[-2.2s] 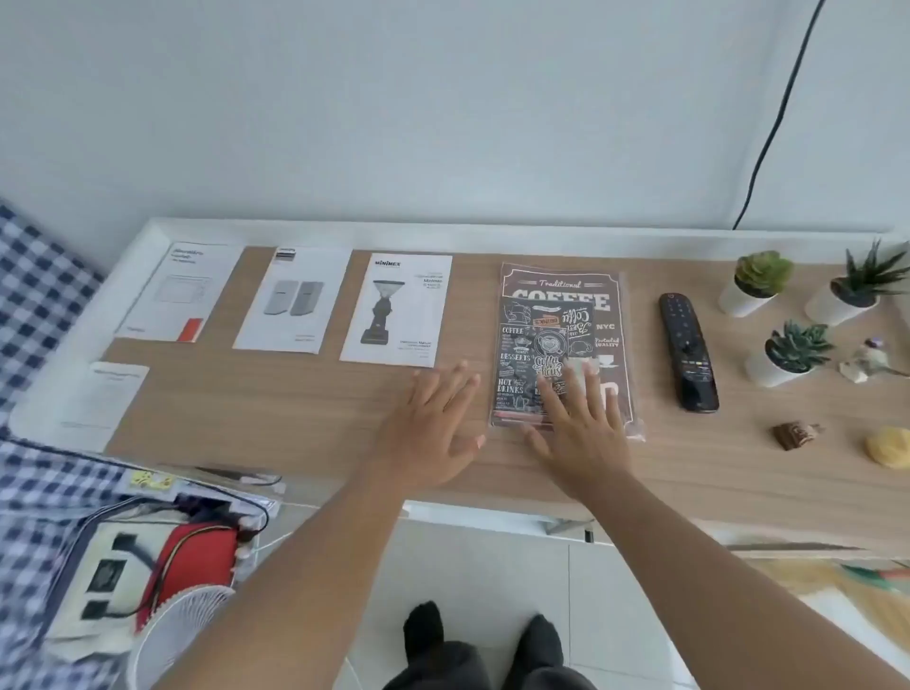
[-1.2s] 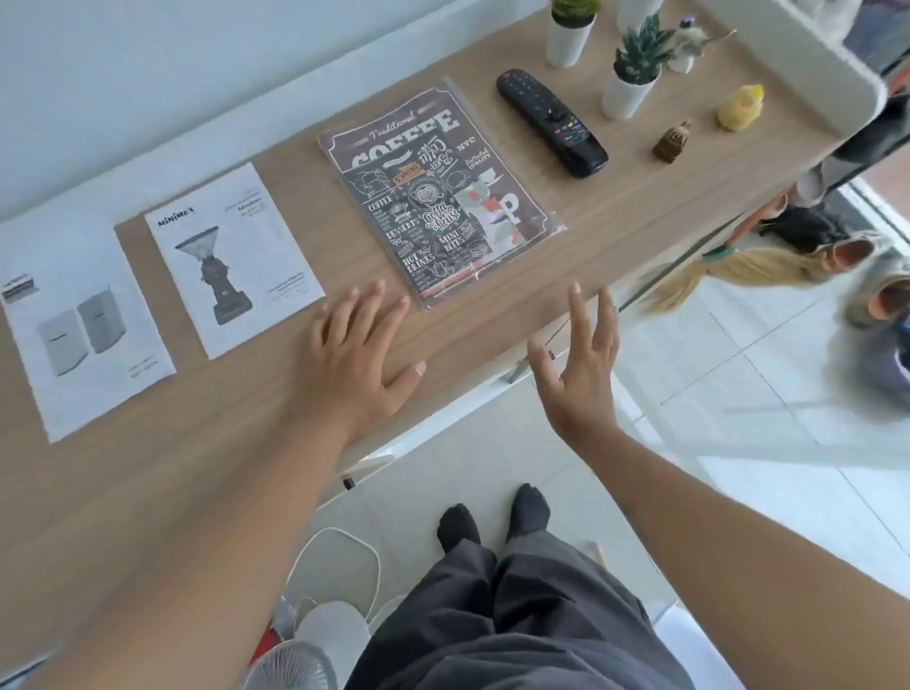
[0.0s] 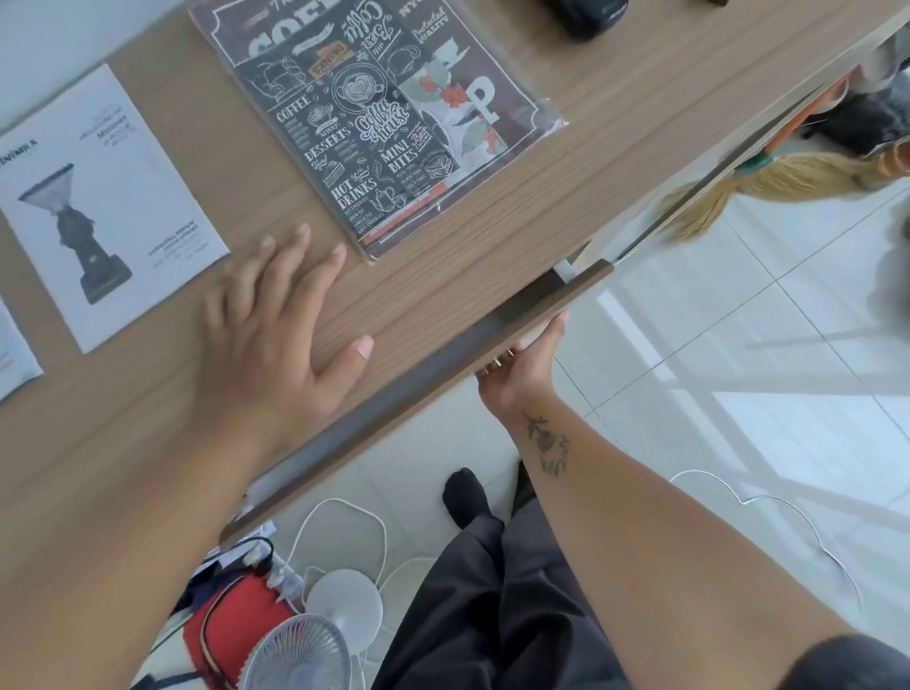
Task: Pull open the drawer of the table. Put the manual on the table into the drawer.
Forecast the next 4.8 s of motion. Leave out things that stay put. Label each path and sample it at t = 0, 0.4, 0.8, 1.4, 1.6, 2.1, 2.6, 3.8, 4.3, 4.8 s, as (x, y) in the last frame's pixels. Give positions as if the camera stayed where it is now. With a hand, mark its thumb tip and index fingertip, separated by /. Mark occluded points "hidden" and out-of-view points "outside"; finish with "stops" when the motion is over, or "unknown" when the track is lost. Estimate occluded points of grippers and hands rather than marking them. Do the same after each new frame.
white drawer with wooden front: (419, 391) (435, 395) (439, 409) (455, 419) (473, 445) (496, 467) (501, 461) stops
plastic-wrapped coffee poster pack: (373, 97) (373, 97) (373, 97) (373, 97) (373, 97) (373, 97) (373, 97) (469, 318) (467, 350) (461, 435)
left hand: (362, 336)/(334, 248) (363, 344)/(331, 264) (428, 504)/(383, 463) (419, 569)/(401, 558) (464, 643)/(446, 626) outside (373, 446)/(318, 396) (423, 350)/(364, 279) (322, 405)/(341, 429) (368, 483)/(378, 491)
right hand: (556, 302)/(480, 319) (576, 342)/(524, 368) (538, 470)/(543, 431) (555, 479)/(582, 449) (602, 547)/(626, 514) (639, 606)/(690, 607) (513, 360)/(529, 359) (547, 243)/(564, 271) (535, 287)/(542, 301) (524, 385)/(540, 395)

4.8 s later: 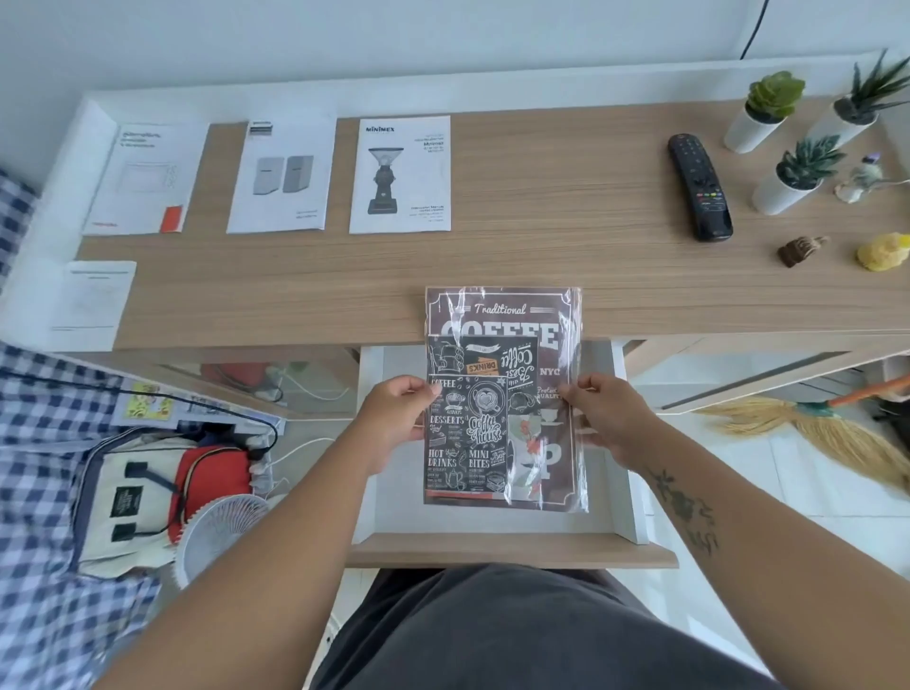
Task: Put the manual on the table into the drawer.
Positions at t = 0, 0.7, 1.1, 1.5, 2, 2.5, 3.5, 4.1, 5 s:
plastic-wrapped coffee poster pack: (503, 397) (484, 440) (486, 449) (480, 371) stops
Minimex coffee grinder manual: (402, 174) (402, 174) (402, 174) (402, 174) (402, 174) (408, 179) (426, 157) (484, 235) (489, 447)
left hand: (440, 386)/(437, 398) (438, 434)/(427, 432) (459, 485)/(444, 422) (457, 415)/(440, 379) (407, 265)/(377, 223) (400, 169)/(352, 153) (379, 128)/(370, 125) (426, 211)/(425, 194) (447, 435)/(445, 424)
right hand: (558, 387)/(564, 398) (539, 439)/(543, 430) (515, 503)/(511, 428) (517, 413)/(525, 389) (498, 278)/(509, 240) (498, 278)/(510, 241) (486, 149)/(499, 158) (530, 219)/(529, 208) (518, 437)/(530, 434)

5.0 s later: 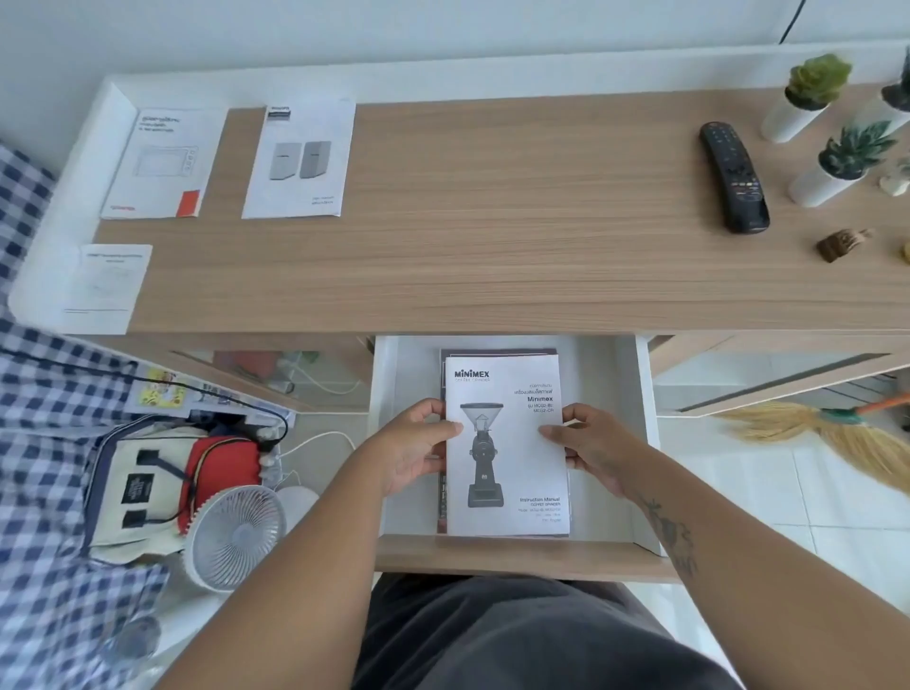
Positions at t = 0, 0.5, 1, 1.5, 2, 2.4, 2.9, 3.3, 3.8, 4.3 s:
Minimex coffee grinder manual: (505, 444) (498, 465) (501, 464) (501, 464) (501, 464) (501, 464) (501, 464) (501, 464) (501, 464) hidden
Philips manual: (300, 159) (300, 159) (300, 159) (300, 159) (300, 159) (311, 168) (361, 187) (471, 258) (505, 380) (501, 466)
left hand: (463, 429)/(461, 418) (458, 447)/(446, 443) (456, 399)/(445, 413) (414, 304)/(396, 287) (306, 161)/(255, 150) (281, 155)/(268, 151) (313, 169)/(308, 159) (424, 250)/(420, 235) (463, 378)/(459, 360) (457, 451)/(452, 442)
right hand: (537, 433)/(550, 431) (546, 456)/(548, 455) (544, 390)/(549, 393) (496, 275)/(512, 245) (489, 270)/(512, 237) (488, 269)/(511, 237) (482, 265)/(502, 238) (517, 245)/(517, 241) (558, 377)/(562, 376) (545, 459)/(557, 463)

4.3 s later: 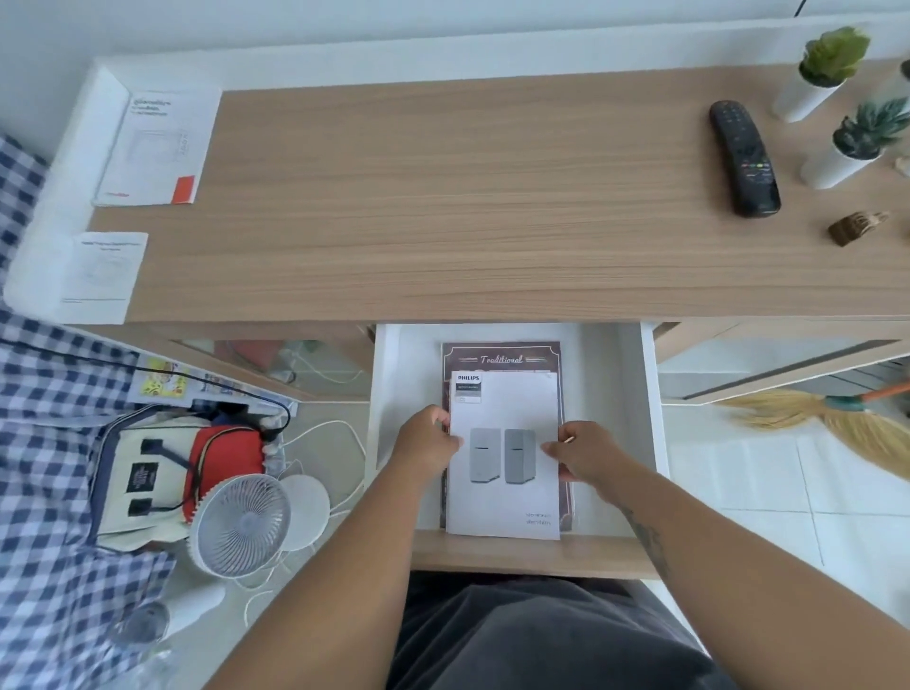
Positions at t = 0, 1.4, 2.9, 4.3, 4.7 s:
Philips manual: (503, 455) (517, 431) (517, 431) hidden hidden
Toshiba oven manual with orange corner: (159, 147) (159, 147) (349, 189) (505, 455) (503, 459)
left hand: (459, 441)/(453, 432) (208, 161)/(160, 147) (298, 207)/(299, 208) (459, 457)/(452, 454) (454, 446)/(439, 456)
right hand: (547, 448)/(559, 452) (421, 254)/(436, 216) (421, 218)/(435, 209) (551, 463)/(558, 459) (550, 443)/(565, 446)

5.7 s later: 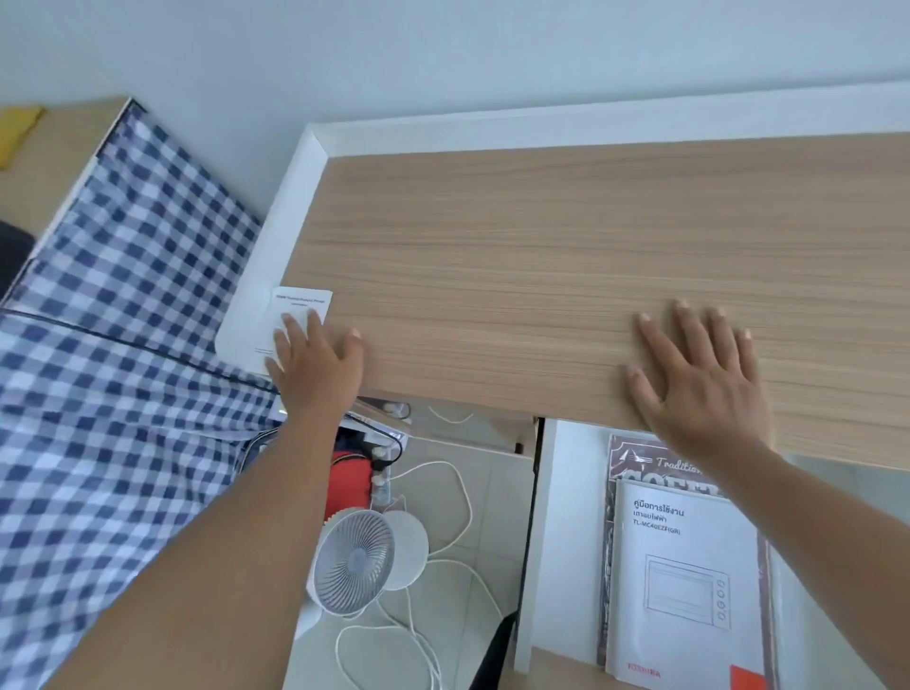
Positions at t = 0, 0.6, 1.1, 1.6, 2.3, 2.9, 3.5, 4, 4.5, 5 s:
small receipt printer manual: (294, 319) (323, 346) (381, 378) (639, 439) (698, 626) (696, 636) (665, 615) (638, 581) (622, 554) (614, 507)
left hand: (353, 333)/(310, 313) (346, 335)/(292, 322) (345, 361)/(338, 367) (600, 404)/(589, 405) (659, 590)/(641, 586) (575, 407)/(557, 367) (543, 362)/(516, 316) stops
right hand: (635, 369)/(652, 317) (636, 369)/(652, 317) (630, 367)/(646, 324) (697, 434)/(700, 441) (753, 629)/(758, 629) outside/(755, 599) (731, 689)/(711, 595) (695, 663)/(675, 569) (646, 648)/(636, 557) (630, 607)/(644, 507)

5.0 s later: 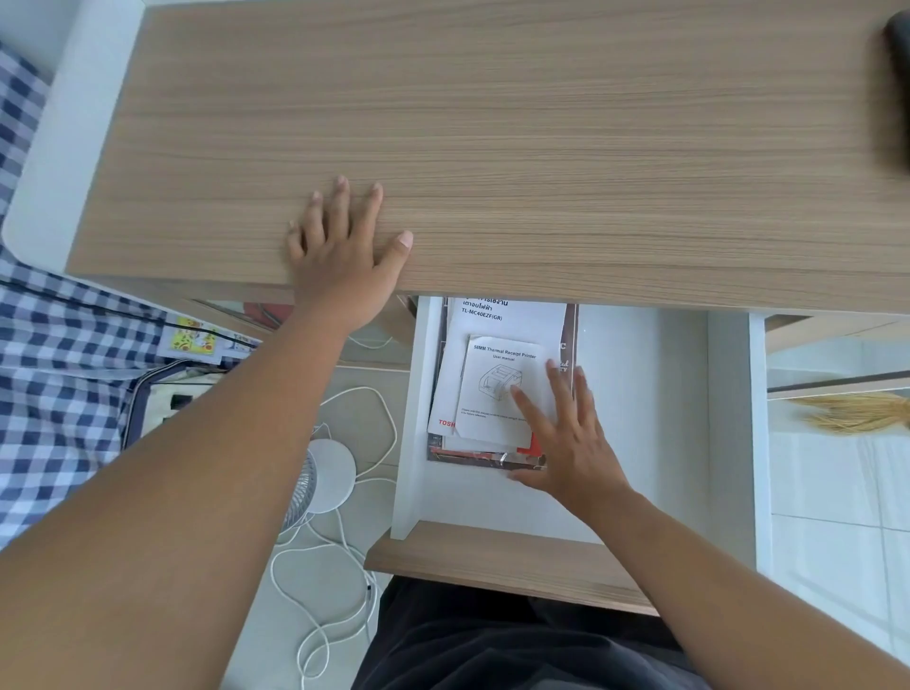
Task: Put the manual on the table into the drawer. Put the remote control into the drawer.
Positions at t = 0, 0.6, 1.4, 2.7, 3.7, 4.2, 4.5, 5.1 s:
black remote control: (901, 71) (901, 71) (901, 71) (867, 127) (578, 370) (531, 484) (515, 495) (524, 500)
left hand: (402, 234)/(373, 185) (401, 234)/(374, 186) (549, 230)/(531, 166) (637, 191)/(621, 138) (531, 383)/(527, 343) (498, 493)/(497, 454) (488, 501)/(491, 456) (515, 423)/(500, 384)
right hand: (509, 476)/(520, 383) (511, 464)/(527, 384) (661, 367)/(695, 329) (851, 201)/(868, 145) (633, 401)/(620, 348) (586, 514)/(569, 471) (563, 509)/(540, 462) (577, 439)/(584, 418)

